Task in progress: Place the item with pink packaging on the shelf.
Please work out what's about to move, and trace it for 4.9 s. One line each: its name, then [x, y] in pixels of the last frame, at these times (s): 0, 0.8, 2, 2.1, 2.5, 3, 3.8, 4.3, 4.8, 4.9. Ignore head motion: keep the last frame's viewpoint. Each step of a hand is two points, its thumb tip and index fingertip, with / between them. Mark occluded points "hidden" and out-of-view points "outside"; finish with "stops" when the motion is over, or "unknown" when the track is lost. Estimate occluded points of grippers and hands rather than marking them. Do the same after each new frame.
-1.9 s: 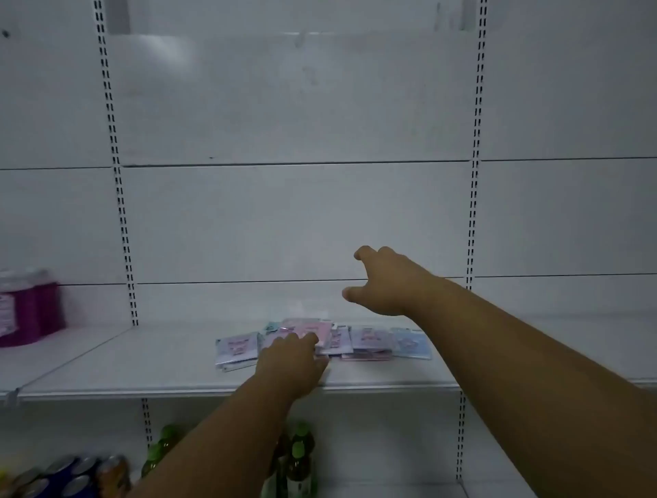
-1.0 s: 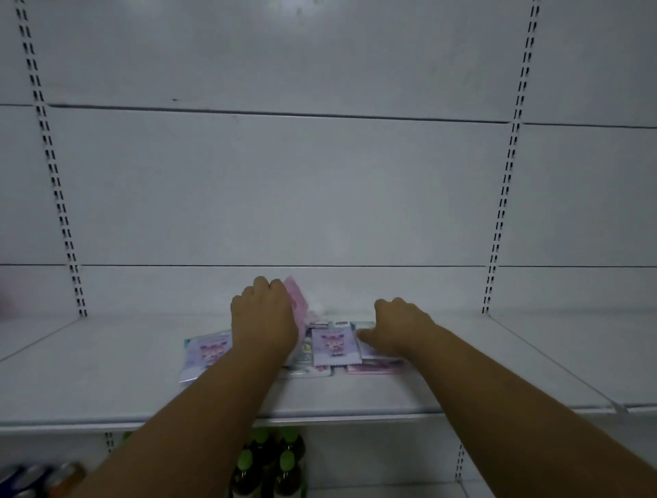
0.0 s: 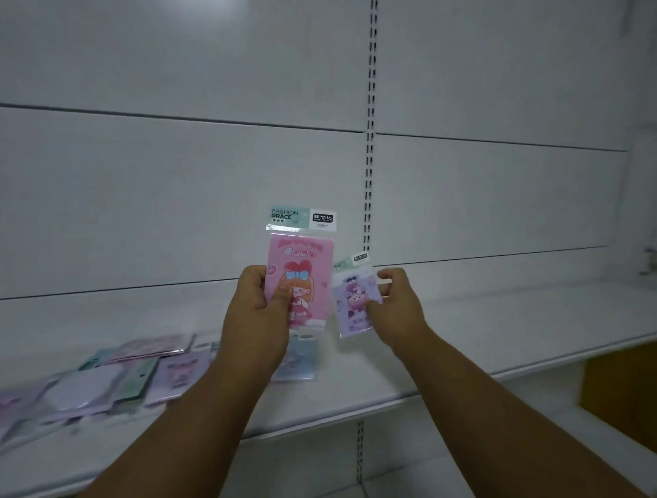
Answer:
pink cartoon girl packet: [300, 273] [457, 280] [464, 324] stops
purple cartoon character packet: [355, 298] [467, 327] hidden hidden hidden hidden hidden hidden hidden hidden
purple cartoon character packet: [180, 375] [180, 375] [180, 375] [180, 375] [180, 375] [180, 375] [155, 369] [182, 334] [404, 276] [441, 273]
round pink bear packet: [82, 390] [82, 390] [82, 390] [82, 390] [82, 390] [65, 380] [28, 359] [70, 377] [342, 318] [387, 308]
left hand: [284, 273]/[285, 273] [458, 283]/[458, 284] [442, 313]/[423, 312] [410, 316]/[390, 314] [240, 351]/[221, 347] [131, 376]/[102, 366] outside/[14, 357] [52, 359]/[88, 359] [333, 337]/[316, 313] [376, 323]/[362, 297]
right hand: [373, 306]/[373, 281] [479, 316]/[484, 312] [436, 281]/[434, 268] [418, 277]/[415, 259] [257, 293]/[266, 264] [181, 316]/[204, 297] [143, 384]/[178, 371] [209, 337]/[213, 312] [418, 288]/[412, 276] [449, 285]/[444, 276]

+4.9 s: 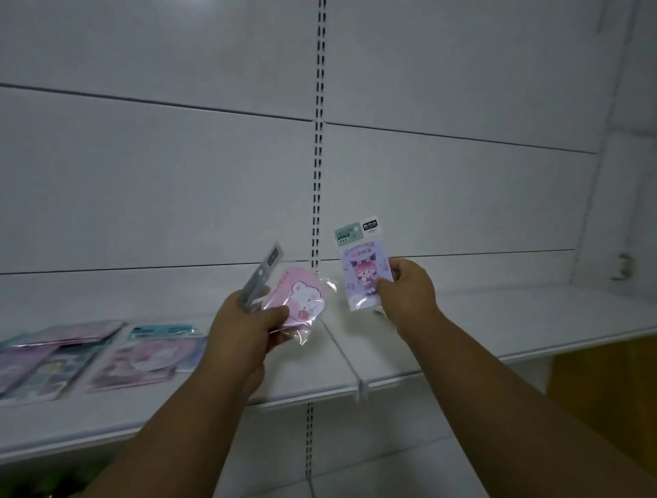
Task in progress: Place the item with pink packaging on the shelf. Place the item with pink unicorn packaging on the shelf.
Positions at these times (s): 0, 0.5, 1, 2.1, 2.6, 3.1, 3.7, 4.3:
purple cartoon character packet: [364, 267] [411, 310] [413, 319] stops
round pink bear packet: [296, 300] [408, 284] [458, 293] hidden hidden hidden hidden [366, 307]
round pink bear packet: [156, 354] [156, 354] [156, 354] [156, 354] [156, 354] [156, 354] [156, 354] [142, 357]
pink unicorn packet: [70, 334] [70, 334] [70, 334] [70, 334] [70, 334] [70, 334] [102, 313] outside
left hand: [285, 316]/[275, 289] [389, 300]/[383, 274] [449, 295]/[433, 283] [441, 292]/[429, 286] [211, 348]/[196, 344] [98, 337]/[79, 336] [79, 306]/[74, 303] outside
right hand: [376, 280]/[373, 271] [428, 309]/[434, 308] [457, 265]/[460, 270] [444, 262]/[440, 248] [250, 284]/[253, 259] [127, 280]/[140, 261] [120, 281]/[137, 271] [144, 350]/[176, 342]

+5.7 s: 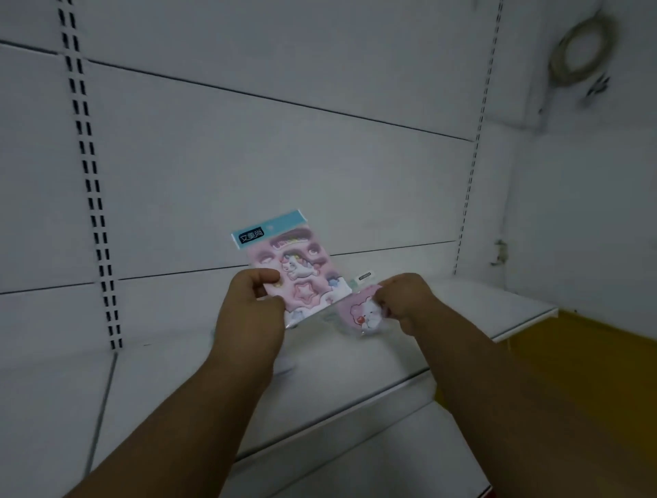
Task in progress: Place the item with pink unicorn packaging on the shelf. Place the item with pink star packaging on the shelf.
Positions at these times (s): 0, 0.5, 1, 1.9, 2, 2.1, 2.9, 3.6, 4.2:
pink unicorn packet: [294, 269] [342, 270] [417, 278] [445, 306] stops
left hand: [272, 297]/[278, 273] [325, 292]/[334, 273] [406, 290]/[409, 280] [428, 295]/[410, 291] [415, 292]/[396, 288] [391, 295]/[371, 290] outside outside unknown
right hand: [375, 295]/[372, 288] [366, 307]/[378, 305] [421, 254]/[421, 264] [425, 263]/[421, 252] [420, 254]/[413, 240] [409, 251]/[399, 234] unknown

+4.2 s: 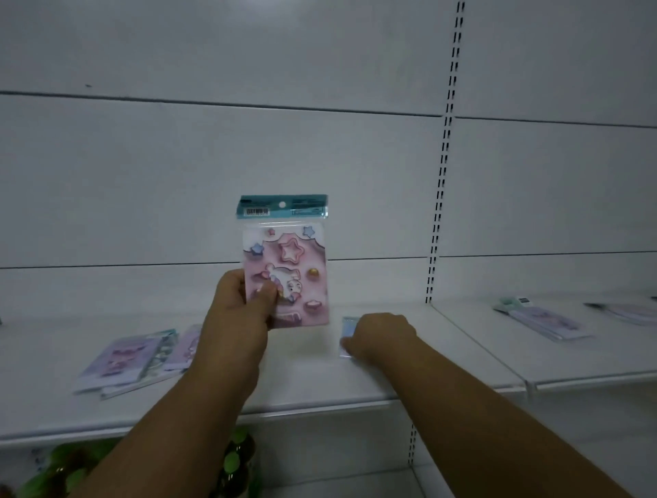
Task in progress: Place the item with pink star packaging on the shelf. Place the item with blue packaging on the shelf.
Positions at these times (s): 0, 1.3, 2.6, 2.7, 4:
pink star packet: [285, 265] [593, 278] outside outside hidden
blue cartoon character packet: [350, 335] [551, 311] [534, 321] stops
left hand: [267, 281]/[269, 274] [567, 295]/[569, 289] outside outside [449, 390]/[411, 366]
right hand: [345, 341]/[363, 332] [575, 310]/[592, 311] outside outside [564, 304]/[524, 262]

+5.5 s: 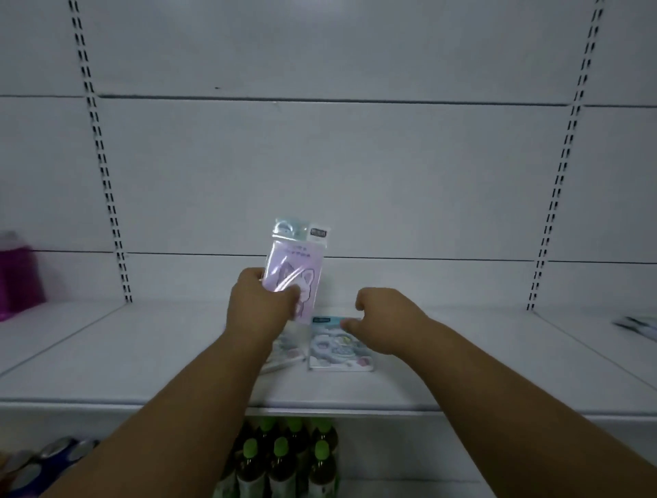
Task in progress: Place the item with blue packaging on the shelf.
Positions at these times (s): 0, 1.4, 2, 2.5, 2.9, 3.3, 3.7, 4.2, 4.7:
lilac packet with white cat: [295, 272] outside outside outside stops
blue mermaid packet: [339, 347] outside outside outside outside outside outside stops
left hand: [297, 288]/[278, 277] outside outside outside outside outside outside outside/[656, 326] [463, 351]/[439, 341]
right hand: [340, 318]/[360, 310] outside outside outside outside outside outside outside [526, 283]/[510, 256]

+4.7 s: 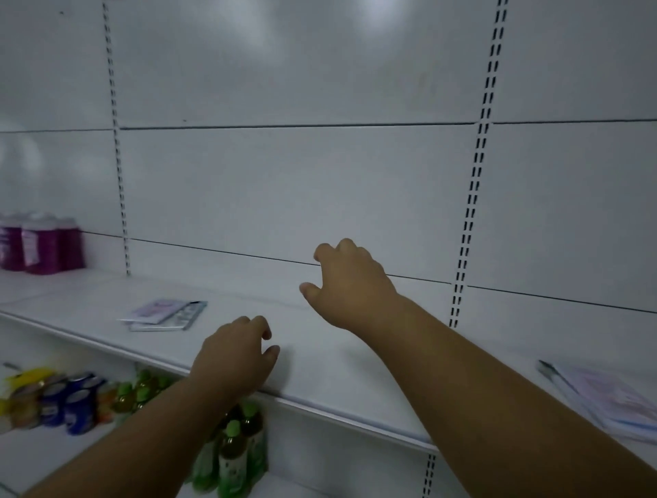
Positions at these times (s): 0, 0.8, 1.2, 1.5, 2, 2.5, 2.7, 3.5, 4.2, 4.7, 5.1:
purple cartoon character packet: [156, 310] [133, 289] [17, 227] outside [150, 267] [638, 371] [644, 361] [636, 392] outside stops
blue mermaid packet: [177, 319] [177, 319] [159, 311] [161, 312] [327, 288] outside outside outside outside outside hidden
left hand: [280, 341]/[270, 330] [174, 301]/[160, 285] [106, 249]/[94, 227] [82, 251]/[73, 229] [224, 275]/[218, 258] [580, 370]/[583, 324] [588, 354]/[590, 325] [612, 381]/[578, 365] outside outside outside
right hand: [303, 279]/[318, 258] [169, 275]/[191, 267] [129, 312]/[177, 316] [141, 311]/[176, 300] [324, 305]/[333, 298] outside outside outside outside outside outside

